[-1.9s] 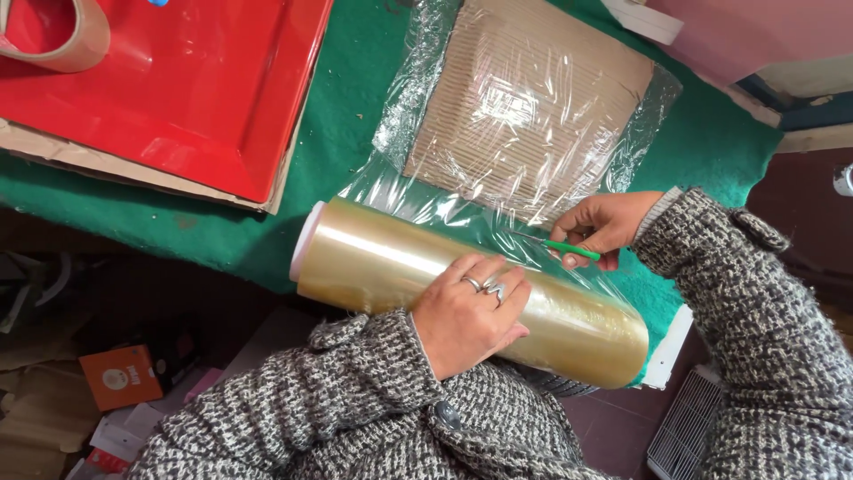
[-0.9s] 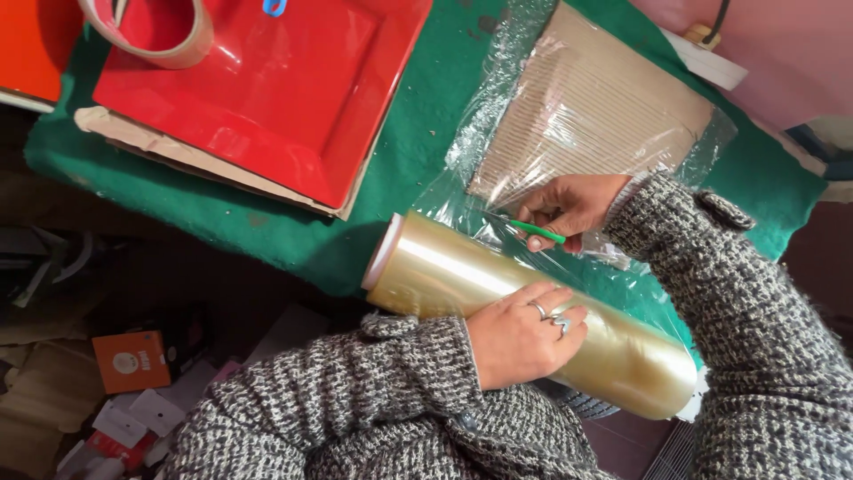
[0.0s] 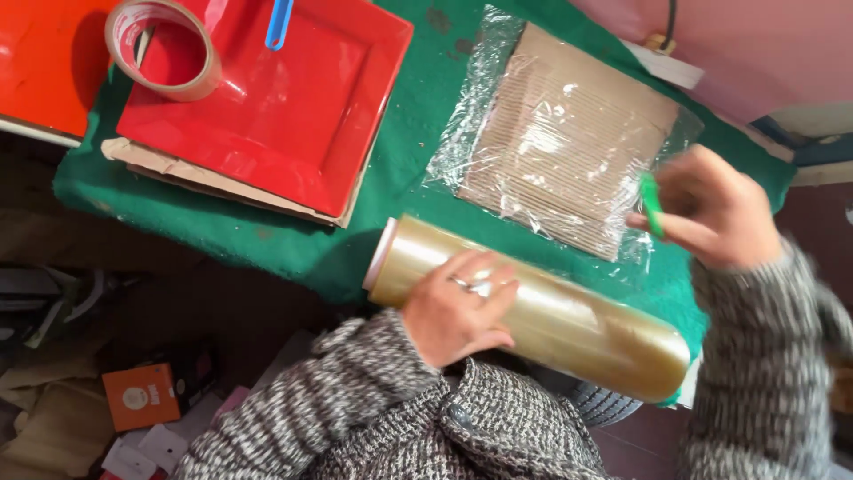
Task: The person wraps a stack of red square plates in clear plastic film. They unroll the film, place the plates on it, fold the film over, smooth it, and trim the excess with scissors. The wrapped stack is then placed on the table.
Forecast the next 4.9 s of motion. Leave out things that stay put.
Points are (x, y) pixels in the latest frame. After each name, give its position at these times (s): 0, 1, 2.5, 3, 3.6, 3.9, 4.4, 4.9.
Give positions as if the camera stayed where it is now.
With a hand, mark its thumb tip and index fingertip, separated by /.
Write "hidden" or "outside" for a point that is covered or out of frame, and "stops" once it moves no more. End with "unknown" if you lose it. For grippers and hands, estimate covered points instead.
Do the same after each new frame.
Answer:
roll of clear plastic film: (530, 309) (527, 324) outside outside (519, 20) stops
green-handled scissors: (650, 203) (669, 307) stops
left hand: (507, 347)/(511, 288) (416, 267)/(372, 201) outside outside (428, 198)/(445, 146) (427, 191)/(443, 153) (424, 180)/(439, 166) (421, 176)/(425, 177)
right hand: (635, 224)/(656, 191) (609, 360)/(629, 342) unknown

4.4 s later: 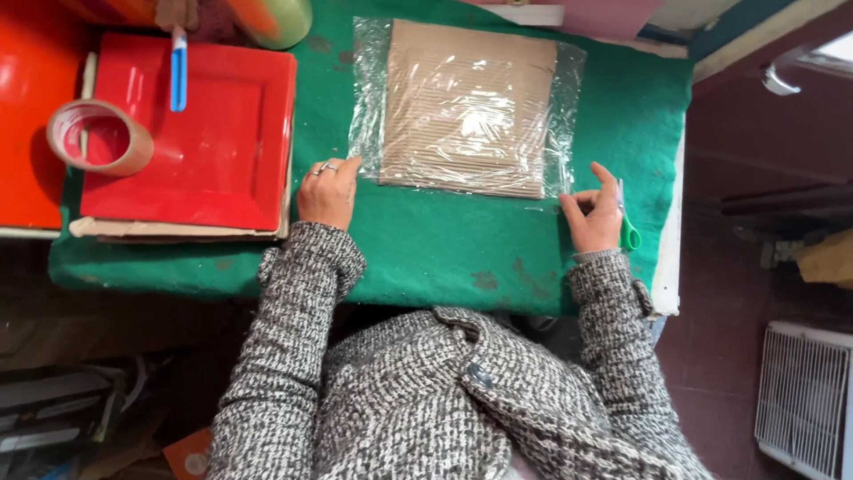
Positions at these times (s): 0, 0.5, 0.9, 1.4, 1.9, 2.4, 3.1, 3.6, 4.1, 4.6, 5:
left hand: (351, 178)/(357, 161) (346, 175)/(349, 174) (346, 185)/(347, 186) (456, 127)/(445, 84) (433, 129)/(398, 86) (429, 149)/(385, 102) (480, 74)/(471, 36) (440, 51)/(423, 9) (405, 55)/(364, 13) (377, 25)/(360, 3) (374, 18)/(365, 9)
right hand: (562, 199)/(595, 166) (561, 204)/(577, 178) (575, 211)/(573, 201) (455, 137)/(463, 91) (475, 149)/(517, 100) (524, 171)/(571, 130) (482, 94)/(497, 50) (527, 71)/(561, 32) (560, 74)/(600, 40) (498, 76)/(507, 35) (410, 100)/(418, 42)

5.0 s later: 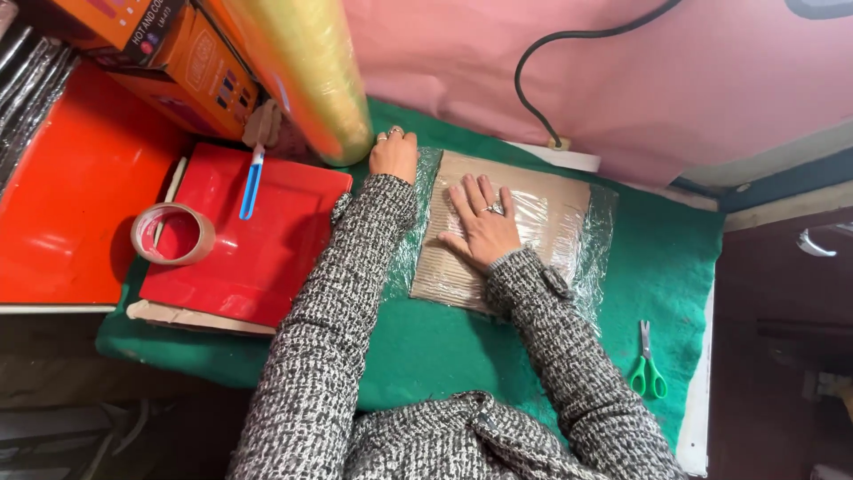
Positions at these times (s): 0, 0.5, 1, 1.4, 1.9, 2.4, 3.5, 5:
left hand: (416, 153)/(408, 146) (423, 149)/(416, 145) (428, 154)/(421, 156) (457, 160)/(450, 165) (450, 146)/(459, 146) (466, 188)/(462, 166) (412, 260)/(404, 253) (449, 188)/(427, 157)
right hand: (440, 237)/(453, 188) (440, 235)/(454, 186) (439, 235)/(453, 188) (441, 234)/(467, 179) (446, 227)/(479, 175) (455, 223)/(485, 174) (473, 237)/(475, 193) (474, 240)/(475, 201)

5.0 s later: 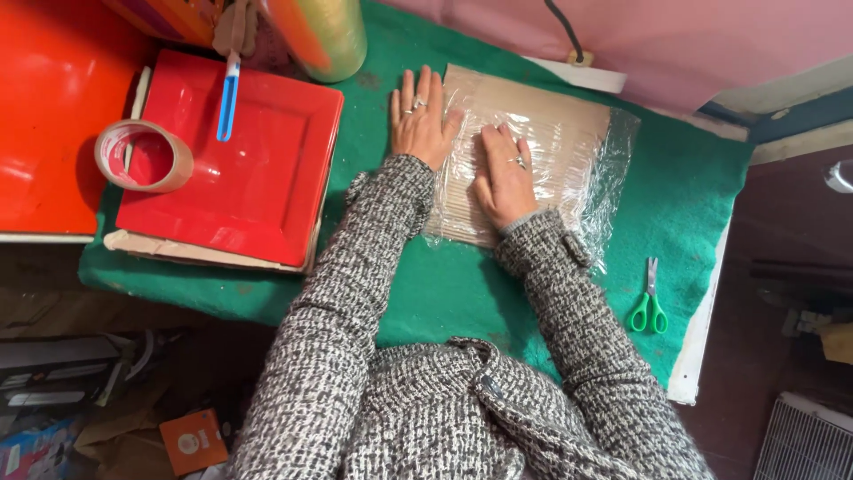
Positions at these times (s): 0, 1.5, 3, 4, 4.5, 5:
left hand: (458, 111)/(434, 72) (466, 96)/(453, 62) (458, 285)/(430, 220) (534, 252)/(526, 202) (626, 298)/(641, 276) (625, 283)/(626, 277)
right hand: (484, 174)/(488, 128) (493, 171)/(505, 117) (500, 167)/(506, 119) (644, 191)/(685, 164) (656, 131)/(673, 122) (654, 133)/(662, 131)

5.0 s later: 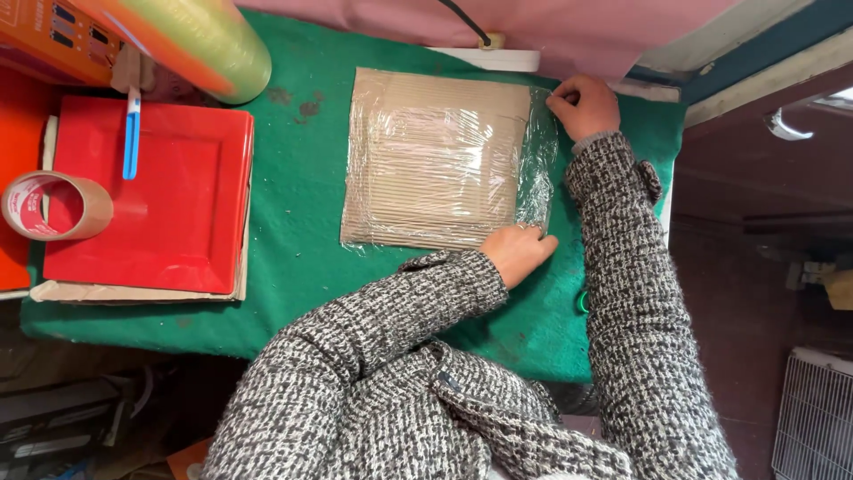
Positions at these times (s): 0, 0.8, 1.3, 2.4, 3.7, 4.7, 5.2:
film-wrapped red square plate with cardboard backing: (436, 161) (424, 157) (421, 158) (421, 158) (429, 164) (437, 161) (446, 181)
left hand: (537, 252)/(538, 246) (484, 258)/(487, 243) (491, 246)/(490, 206) (441, 217)/(436, 172) (355, 217)/(347, 196) (361, 186)/(373, 199) (357, 187)/(375, 188)
right hand: (550, 102)/(558, 99) (508, 78)/(515, 66) (494, 124)/(507, 91) (448, 198)/(484, 155) (507, 240)/(537, 211) (529, 237)/(528, 208) (535, 217)/(544, 181)

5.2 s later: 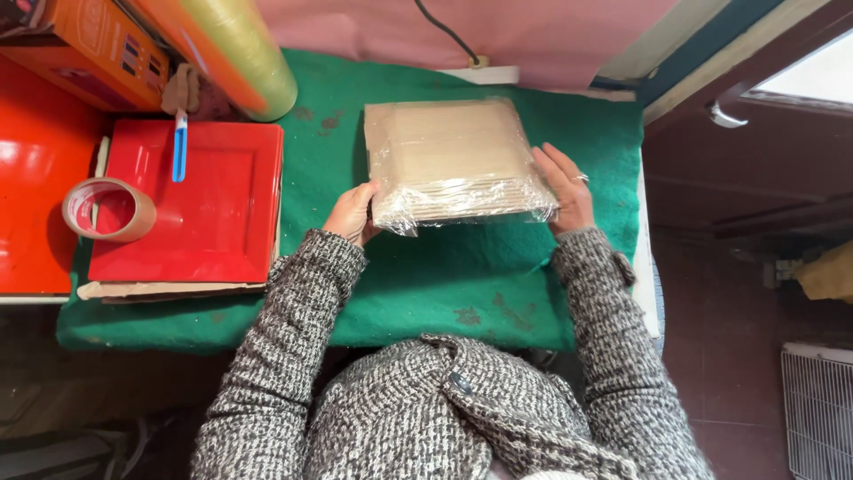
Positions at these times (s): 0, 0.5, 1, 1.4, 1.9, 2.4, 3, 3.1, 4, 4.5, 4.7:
film-wrapped red square plate with cardboard backing: (453, 163) (470, 202) (467, 236) (467, 239) (461, 233) (463, 241) (464, 245) (458, 240) (466, 229) (447, 230) (442, 234)
left hand: (376, 181)/(390, 184) (339, 183)/(342, 231) (382, 239)/(354, 202) (372, 220)/(361, 214) (367, 204)/(358, 209) (370, 214)/(363, 213) (379, 242)/(358, 228) (373, 212)/(357, 208) (383, 203)/(384, 196) (368, 198)/(370, 187) (371, 202)/(370, 191)
right hand: (531, 189)/(535, 154) (560, 190)/(556, 178) (564, 210)/(561, 194) (577, 208)/(567, 206) (579, 201)/(569, 203) (583, 210)/(584, 208) (577, 228)/(588, 213) (574, 225)/(584, 209) (597, 155)/(572, 154) (542, 206)/(534, 188) (536, 209)/(533, 189)

